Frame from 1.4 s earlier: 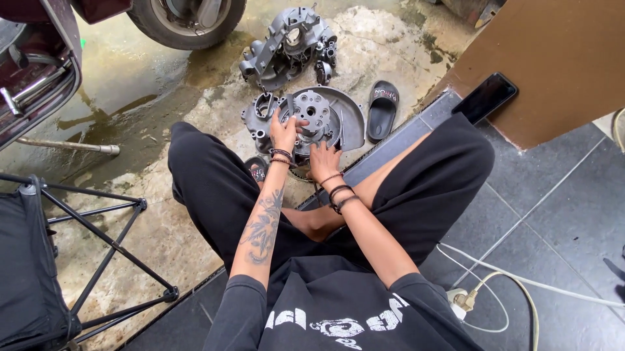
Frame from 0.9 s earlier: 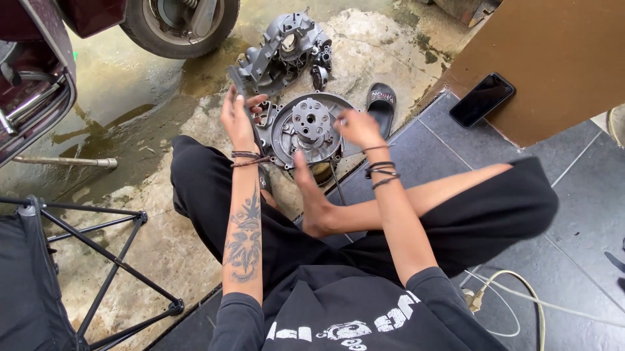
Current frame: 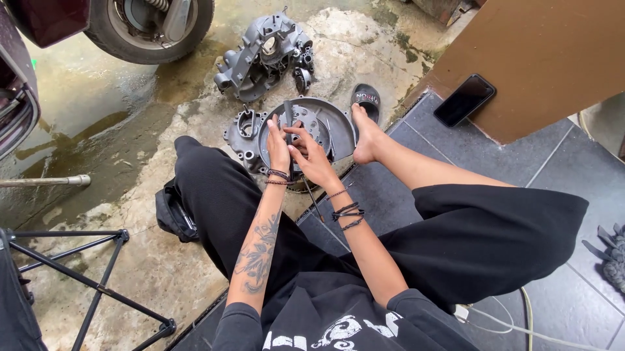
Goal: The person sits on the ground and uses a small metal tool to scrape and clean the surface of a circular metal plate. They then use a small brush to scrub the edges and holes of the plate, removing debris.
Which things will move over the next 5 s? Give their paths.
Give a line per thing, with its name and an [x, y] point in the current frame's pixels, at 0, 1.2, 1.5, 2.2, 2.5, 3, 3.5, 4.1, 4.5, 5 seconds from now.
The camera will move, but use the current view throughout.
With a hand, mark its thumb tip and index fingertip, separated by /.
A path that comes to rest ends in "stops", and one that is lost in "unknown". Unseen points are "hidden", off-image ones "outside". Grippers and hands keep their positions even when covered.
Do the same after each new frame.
small gray scrub brush: [289, 125] [310, 136] [314, 128] [305, 130] [308, 135] [313, 137] stops
left hand: [270, 123]/[275, 115] [282, 127]/[276, 121] [282, 126]/[279, 120] [284, 127]/[285, 128] [288, 125]/[285, 124] stops
right hand: [291, 145]/[284, 129] [311, 137]/[316, 126] [315, 133]/[320, 121] [308, 135]/[305, 131] [312, 137]/[309, 132] [318, 141]/[314, 135] stops

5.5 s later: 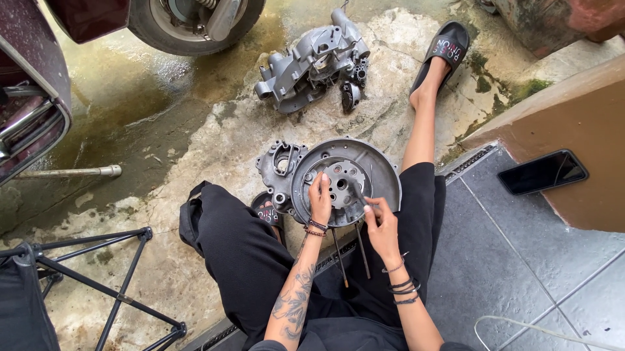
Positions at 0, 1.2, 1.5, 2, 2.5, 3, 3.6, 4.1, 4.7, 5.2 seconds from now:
small gray scrub brush: [363, 203] [354, 210] [356, 206] [353, 210] [362, 205] [364, 207] [448, 203] [508, 189] [511, 186] [345, 200]
right hand: [368, 209]/[364, 202] [358, 215]/[354, 209] [361, 213]/[357, 207] [356, 217]/[352, 211] [367, 211]/[363, 206] [368, 209]/[362, 214] [445, 206]/[447, 211] [506, 190]/[508, 193] [504, 185]/[507, 187] [354, 211]/[351, 198]

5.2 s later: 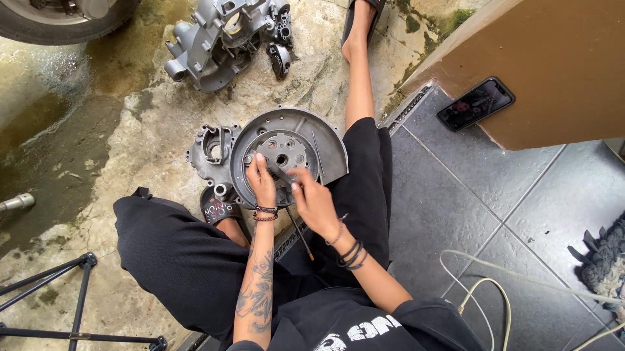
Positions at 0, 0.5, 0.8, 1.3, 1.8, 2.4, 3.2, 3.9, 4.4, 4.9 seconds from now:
round metal plate with holes: [282, 158] [282, 158] [280, 158] [282, 158] [284, 158] [273, 156] [254, 161] [223, 179] [230, 188] [231, 181]
small gray scrub brush: [283, 176] [288, 176] [297, 162] [294, 154] [304, 152] [339, 167] [330, 196] [264, 207] [268, 210] [262, 214]
left hand: [258, 158]/[269, 159] [260, 156]/[262, 152] [259, 155]/[265, 151] [263, 154]/[268, 150] [265, 154]/[268, 150] [246, 149]/[263, 142] [195, 135]/[236, 116] [185, 191]/[233, 127] [218, 152]/[236, 137] [229, 155]/[234, 129]
right hand: [295, 186]/[289, 173] [297, 184]/[290, 179] [304, 163]/[296, 158] [300, 158]/[292, 144] [303, 158]/[298, 145] [344, 175]/[341, 165] [334, 188]/[342, 166] [269, 217]/[263, 192] [270, 220]/[268, 195] [265, 226]/[261, 202]

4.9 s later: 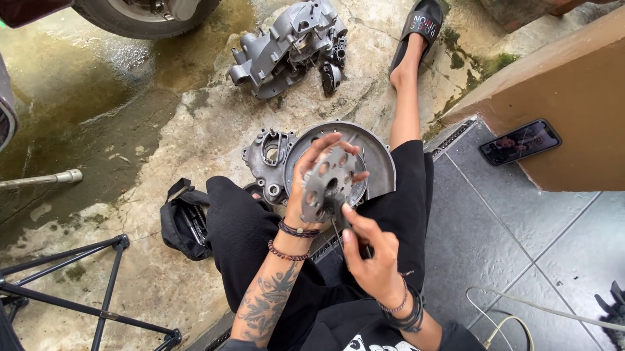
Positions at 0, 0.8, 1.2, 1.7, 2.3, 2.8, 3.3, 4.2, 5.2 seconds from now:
round metal plate with holes: [329, 184] [326, 171] [360, 142] [415, 153] [428, 187] [426, 192] [427, 200] [441, 214] [453, 232]
small gray scrub brush: [345, 219] [369, 212] [482, 162] [587, 101] [521, 123] [489, 175] [499, 140] [522, 136] [535, 145]
left hand: [333, 161]/[339, 138] [326, 134]/[344, 125] [368, 101]/[394, 85] [437, 80]/[462, 73] [445, 115]/[480, 107] [450, 115]/[479, 110] [442, 124]/[472, 113] [458, 159]/[480, 150] [480, 182]/[490, 169]
right hand: [346, 231]/[345, 208] [368, 218]/[367, 208] [464, 210]/[453, 157] [474, 162]/[533, 95] [432, 204]/[479, 128] [406, 274]/[444, 181] [429, 241]/[458, 149] [456, 227]/[482, 139] [468, 237]/[496, 146]

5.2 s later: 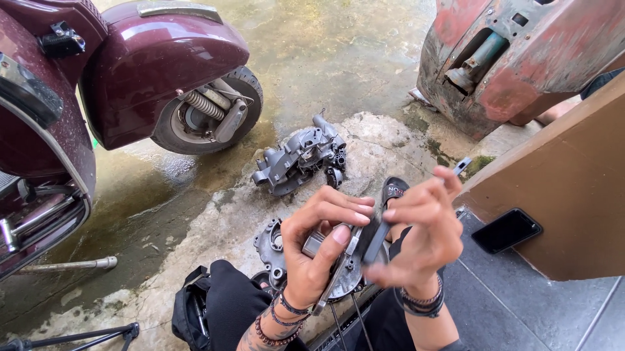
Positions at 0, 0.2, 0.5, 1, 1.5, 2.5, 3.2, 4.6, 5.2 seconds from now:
round metal plate with holes: [343, 259] [345, 259] [349, 262] [362, 268] [364, 264] [357, 265] [333, 258] [329, 257] [322, 251]
small gray scrub brush: [402, 214] [402, 223] [399, 235] [414, 239] [417, 232] [394, 254] [372, 255] [374, 248] [360, 242]
left hand: [346, 228]/[365, 225] [348, 225]/[367, 221] [352, 226]/[370, 223] [370, 233]/[384, 226] [367, 234]/[384, 220] [356, 234]/[373, 220] [335, 224]/[354, 218] [318, 215]/[339, 212] [308, 221]/[328, 214]
right hand: [369, 272]/[388, 217] [364, 296]/[383, 230] [359, 310]/[380, 244] [385, 304]/[402, 242] [391, 297]/[406, 233] [361, 330]/[383, 264] [332, 336]/[356, 266] [347, 322]/[362, 252] [346, 306]/[348, 243]

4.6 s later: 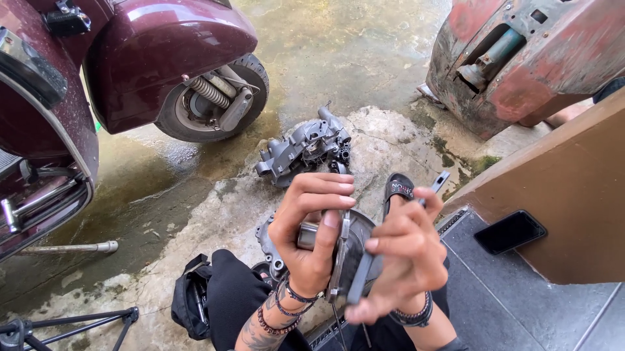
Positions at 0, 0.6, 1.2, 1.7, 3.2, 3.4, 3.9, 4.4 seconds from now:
round metal plate with holes: [341, 252] [334, 246] [338, 245] [338, 246] [333, 248] [326, 246] [315, 248] [311, 245]
small gray scrub brush: [386, 244] [371, 237] [374, 246] [374, 241] [372, 235] [364, 234] [358, 247] [366, 222]
left hand: [331, 208]/[352, 206] [321, 213]/[341, 207] [324, 206]/[344, 201] [325, 207]/[345, 203] [324, 209]/[345, 205] [321, 208]/[340, 204] [313, 211]/[333, 209] [308, 207]/[328, 202]
right hand: [357, 318]/[372, 247] [355, 302]/[357, 238] [358, 328]/[363, 255] [355, 319]/[361, 251] [345, 311]/[361, 242] [337, 313]/[351, 244] [316, 338]/[335, 267] [328, 289]/[349, 230]

